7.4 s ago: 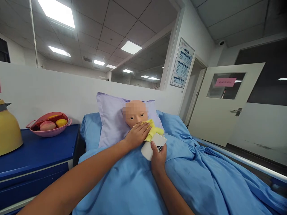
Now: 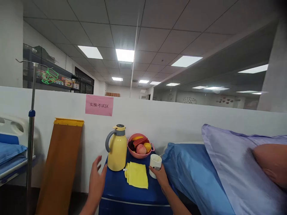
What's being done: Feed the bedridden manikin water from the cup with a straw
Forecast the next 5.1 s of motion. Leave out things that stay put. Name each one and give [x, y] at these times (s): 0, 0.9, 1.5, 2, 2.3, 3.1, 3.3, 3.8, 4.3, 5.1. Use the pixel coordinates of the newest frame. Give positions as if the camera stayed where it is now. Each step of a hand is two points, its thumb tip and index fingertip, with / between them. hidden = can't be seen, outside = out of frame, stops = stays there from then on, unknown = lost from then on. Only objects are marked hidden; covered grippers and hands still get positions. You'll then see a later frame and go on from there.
white cup with straw: [155, 165] outside outside outside outside outside outside outside outside outside
yellow thermos jug with grey handle: [117, 149] [111, 166] [87, 204] [81, 202] [78, 207] [89, 196] [90, 196] [96, 193] [101, 187] [104, 191]
left hand: [104, 166]/[98, 157] [118, 138]/[115, 139] [146, 149]/[139, 155] [151, 165]/[144, 166] [149, 175]/[142, 174] [165, 189]/[160, 186] [170, 194]/[164, 187] [182, 201]/[167, 186] [182, 196]/[178, 187] [199, 213]/[191, 204]
right hand: [151, 166]/[155, 161] outside/[175, 214] outside outside outside outside outside outside outside outside

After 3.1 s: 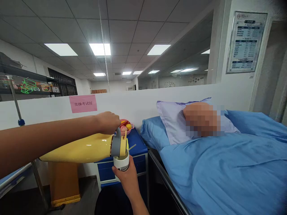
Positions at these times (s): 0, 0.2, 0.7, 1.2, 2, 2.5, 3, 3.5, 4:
white cup with straw: [122, 164] [122, 163] [121, 164] [121, 164] [120, 166] [119, 166] [120, 164] [129, 158] [133, 160]
yellow thermos jug with grey handle: [84, 149] [85, 149] [88, 148] [90, 145] [91, 145] [90, 145] [82, 150] [103, 139] [106, 132]
left hand: [114, 130]/[113, 130] [116, 131]/[114, 130] [120, 132]/[116, 130] [121, 131]/[121, 129] [122, 132]/[121, 131] [121, 130]/[120, 130] [116, 130]/[113, 128] [105, 118]/[102, 121] [106, 124]/[103, 128]
right hand: [114, 167]/[121, 155] [115, 166]/[122, 155] [114, 166]/[121, 155] [114, 165]/[121, 155] [113, 167]/[119, 157] [112, 166]/[119, 157] [113, 164]/[120, 154] [123, 160]/[129, 153] [128, 160]/[133, 155]

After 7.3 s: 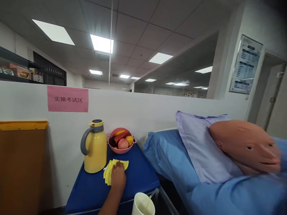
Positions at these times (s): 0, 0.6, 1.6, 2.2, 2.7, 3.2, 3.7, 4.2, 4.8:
yellow cloth: [114, 170] [231, 206] outside outside outside outside outside outside outside
left hand: [118, 170]/[122, 164] [192, 182]/[210, 189] [257, 199]/[265, 193] [277, 213]/[263, 197] [273, 211]/[258, 196] [272, 213]/[255, 197] stops

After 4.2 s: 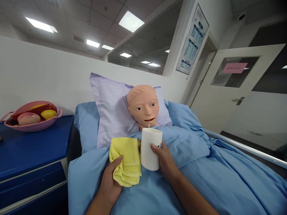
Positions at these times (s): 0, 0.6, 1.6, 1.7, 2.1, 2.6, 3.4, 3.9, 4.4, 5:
white cup with straw: [151, 149] [150, 150] [150, 149] [151, 150] [161, 147] [164, 145] [164, 146] [162, 148] [162, 146] [152, 151]
yellow cloth: [126, 161] [126, 161] [125, 161] [125, 161] [121, 136] [150, 119] [152, 121] [161, 119] [146, 127] [124, 145]
left hand: [124, 157]/[127, 147] [123, 157]/[127, 147] [125, 157]/[127, 148] [125, 157]/[127, 148] [125, 135]/[120, 130] [154, 129]/[161, 124] [155, 131]/[161, 128] [163, 127]/[170, 124] [147, 135]/[156, 132] [125, 140]/[125, 137]
right hand: [150, 143]/[147, 136] [149, 143]/[146, 138] [150, 143]/[146, 137] [149, 144]/[147, 137] [159, 141]/[160, 135] [167, 139]/[168, 131] [167, 139]/[166, 133] [165, 139]/[163, 133] [163, 140]/[162, 133] [149, 148]/[149, 138]

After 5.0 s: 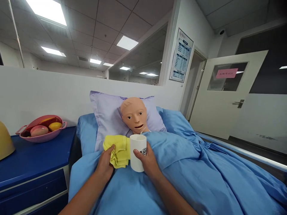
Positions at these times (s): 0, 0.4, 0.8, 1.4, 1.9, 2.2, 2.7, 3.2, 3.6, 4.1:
white cup with straw: [138, 152] [138, 153] [140, 152] [140, 152] [140, 151] [141, 150] [141, 152] [150, 148] [152, 149] [148, 150]
yellow cloth: [117, 150] [118, 154] [118, 155] [118, 155] [118, 155] [118, 155] [118, 154] [133, 120] [140, 126] [138, 123]
left hand: [118, 145]/[119, 143] [115, 151]/[119, 148] [115, 151]/[119, 148] [115, 152]/[119, 148] [115, 151]/[119, 148] [115, 151]/[120, 147] [116, 151]/[119, 147] [134, 126]/[131, 118] [145, 139]/[149, 132] [134, 126]/[137, 117]
right hand: [135, 149]/[137, 142] [135, 148]/[137, 142] [137, 146]/[138, 140] [138, 146]/[139, 141] [139, 145]/[139, 141] [140, 143]/[139, 140] [137, 148]/[140, 141] [149, 143]/[153, 138] [149, 143]/[154, 138] [143, 147]/[150, 141]

